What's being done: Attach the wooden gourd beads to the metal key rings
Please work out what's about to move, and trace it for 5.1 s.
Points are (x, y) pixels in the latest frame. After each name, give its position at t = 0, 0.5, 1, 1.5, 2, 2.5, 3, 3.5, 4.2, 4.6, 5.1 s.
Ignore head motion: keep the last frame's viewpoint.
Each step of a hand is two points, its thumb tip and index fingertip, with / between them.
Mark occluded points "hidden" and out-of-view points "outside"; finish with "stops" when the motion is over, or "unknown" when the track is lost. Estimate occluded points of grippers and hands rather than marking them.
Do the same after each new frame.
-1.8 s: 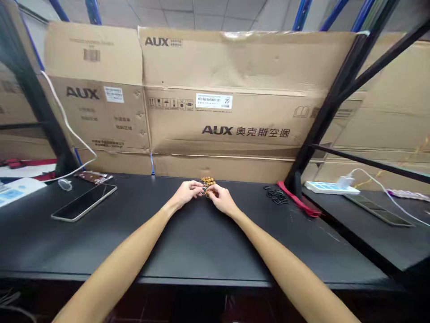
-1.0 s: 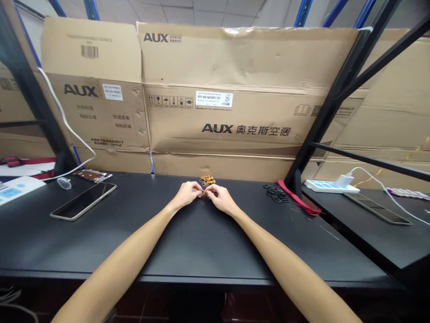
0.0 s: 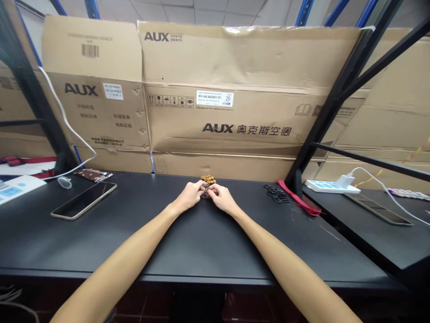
wooden gourd bead charm: (206, 194) (206, 195) (205, 195) (206, 197) (206, 197) (206, 197) (206, 197) (213, 188) hidden hidden hidden
metal key ring: (203, 189) (204, 188) (203, 189) (203, 191) hidden hidden hidden (193, 189) hidden hidden hidden
left hand: (204, 192)/(209, 186) (200, 188)/(204, 186) (204, 194)/(205, 196) (200, 191)/(200, 194) (204, 195)/(205, 197) (203, 195)/(205, 195) (203, 195)/(205, 196) (193, 191)/(189, 193) (209, 200)/(210, 198) (206, 200)/(205, 199) (205, 195)/(203, 198)
right hand: (208, 191)/(206, 193) (208, 193)/(206, 195) (208, 192)/(206, 195) (209, 197)/(207, 196) (208, 196)/(207, 196) (207, 195)/(206, 196) (208, 196)/(207, 196) (215, 190)/(213, 190) (223, 192)/(219, 188) (214, 195)/(209, 188) (211, 196)/(210, 197)

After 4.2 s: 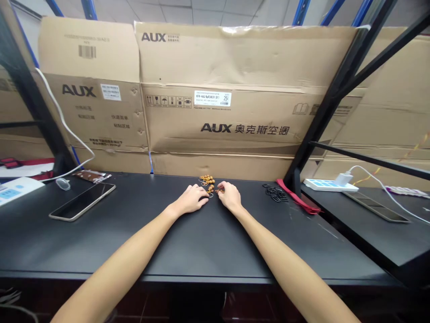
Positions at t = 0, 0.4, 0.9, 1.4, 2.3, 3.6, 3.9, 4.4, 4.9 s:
wooden gourd bead charm: (211, 188) (209, 193) (206, 195) (208, 194) (204, 194) (204, 194) (204, 192) (203, 192) (211, 187)
metal key ring: (210, 195) (204, 196) hidden hidden (201, 194) (202, 192) (201, 192) (200, 192) (194, 186)
left hand: (208, 199)/(209, 198) (205, 200)/(204, 199) (204, 195)/(202, 198) (203, 194)/(202, 196) (205, 199)/(206, 194) (204, 198)/(206, 190) (206, 196)/(202, 194) (206, 197)/(202, 194) (199, 190)/(195, 189)
right hand: (222, 192)/(218, 188) (213, 195)/(207, 188) (210, 195)/(209, 197) (207, 197)/(207, 198) (208, 195)/(207, 197) (208, 193)/(207, 195) (208, 194)/(206, 196) (207, 194)/(206, 195) (212, 189)/(211, 191)

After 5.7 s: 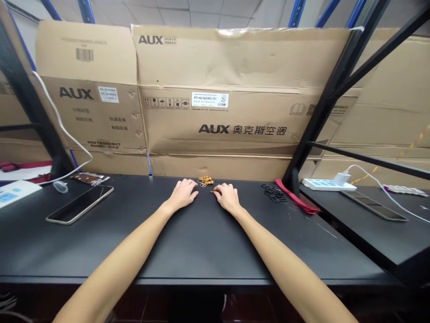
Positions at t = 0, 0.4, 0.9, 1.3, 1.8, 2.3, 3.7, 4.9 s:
wooden gourd bead charm: (204, 184) (204, 186) (205, 196) (204, 193) (204, 195) (205, 197) (203, 196) (209, 190)
metal key ring: hidden hidden (201, 197) (199, 196) (198, 195) (200, 194) (200, 193) (182, 188)
left hand: (197, 192)/(198, 187) (204, 196)/(203, 192) (200, 200)/(202, 197) (201, 198)/(201, 199) (198, 191)/(198, 194) (199, 192)/(198, 196) (198, 193)/(199, 195) (181, 185)/(177, 188)
right hand: (215, 191)/(214, 193) (216, 191)/(215, 192) (208, 198)/(207, 195) (206, 196)/(206, 195) (207, 196)/(208, 196) (206, 199)/(205, 198) (205, 197)/(201, 195) (212, 192)/(209, 191)

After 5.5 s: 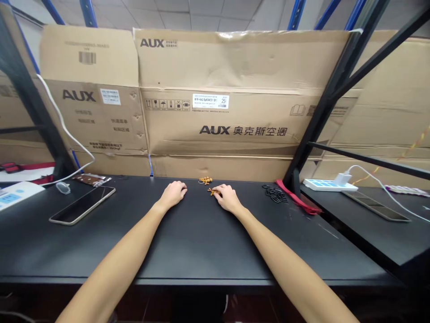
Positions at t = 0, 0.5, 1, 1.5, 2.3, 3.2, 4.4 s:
wooden gourd bead charm: (204, 181) (204, 180) (205, 194) (204, 197) stops
left hand: (186, 189)/(186, 189) (205, 189)/(205, 186) (202, 202)/(206, 197) (200, 202)/(204, 197) (202, 200)/(199, 201) stops
right hand: (215, 193)/(212, 191) (217, 192)/(214, 190) (216, 193)/(211, 186) (209, 199)/(206, 198) (204, 197)/(202, 199) stops

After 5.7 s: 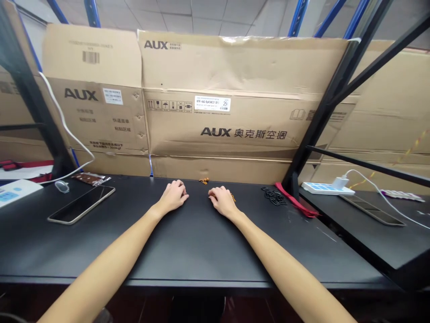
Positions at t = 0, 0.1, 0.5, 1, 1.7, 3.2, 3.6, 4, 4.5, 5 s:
wooden gourd bead charm: (210, 196) (210, 195) (213, 192) (214, 190) (215, 188) hidden hidden hidden hidden hidden
wooden gourd bead charm: (204, 181) (204, 181) (204, 181) (205, 180) (204, 194) (204, 196) (203, 200) (200, 203) stops
left hand: (188, 195)/(185, 195) (188, 195)/(186, 189) (183, 191)/(185, 189) (209, 194)/(206, 186) (203, 205)/(205, 198) (199, 197)/(199, 199) (197, 194)/(197, 197) (197, 198)/(198, 198) (196, 198)/(194, 201) (194, 199)/(194, 202)
right hand: (211, 196)/(209, 197) (211, 197)/(209, 197) (214, 195)/(212, 193) (217, 193)/(214, 192) (214, 191)/(212, 188) (207, 195)/(204, 197) (206, 204)/(200, 197) (203, 200)/(201, 204) stops

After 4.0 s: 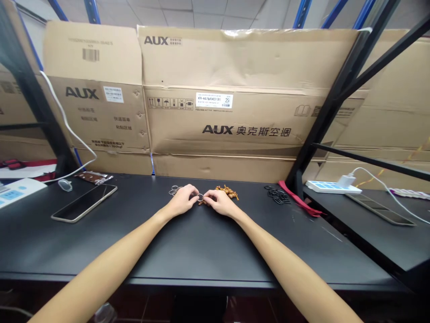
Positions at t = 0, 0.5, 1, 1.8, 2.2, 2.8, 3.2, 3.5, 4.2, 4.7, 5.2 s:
wooden gourd bead charm: (202, 202) (201, 202) (200, 204) (200, 204) (201, 206) (205, 201) (211, 196) (211, 194) hidden hidden hidden
metal key ring: (200, 196) (199, 198) (198, 199) (200, 199) (196, 197) (180, 189) hidden hidden hidden hidden hidden
left hand: (199, 196)/(200, 196) (198, 196)/(196, 200) (196, 198)/(196, 200) (199, 199)/(199, 202) (195, 196)/(194, 200) (179, 185)/(175, 186) (185, 192)/(185, 188) (184, 191)/(184, 190) (180, 189)/(184, 188) (204, 221)/(210, 203) (210, 225)/(212, 201)
right hand: (205, 198)/(203, 202) (203, 199)/(202, 203) (203, 200)/(201, 204) (203, 201)/(201, 203) (203, 202)/(202, 206) (207, 195)/(206, 194) (206, 199)/(212, 187) (209, 198)/(210, 192) (219, 193)/(214, 193) stops

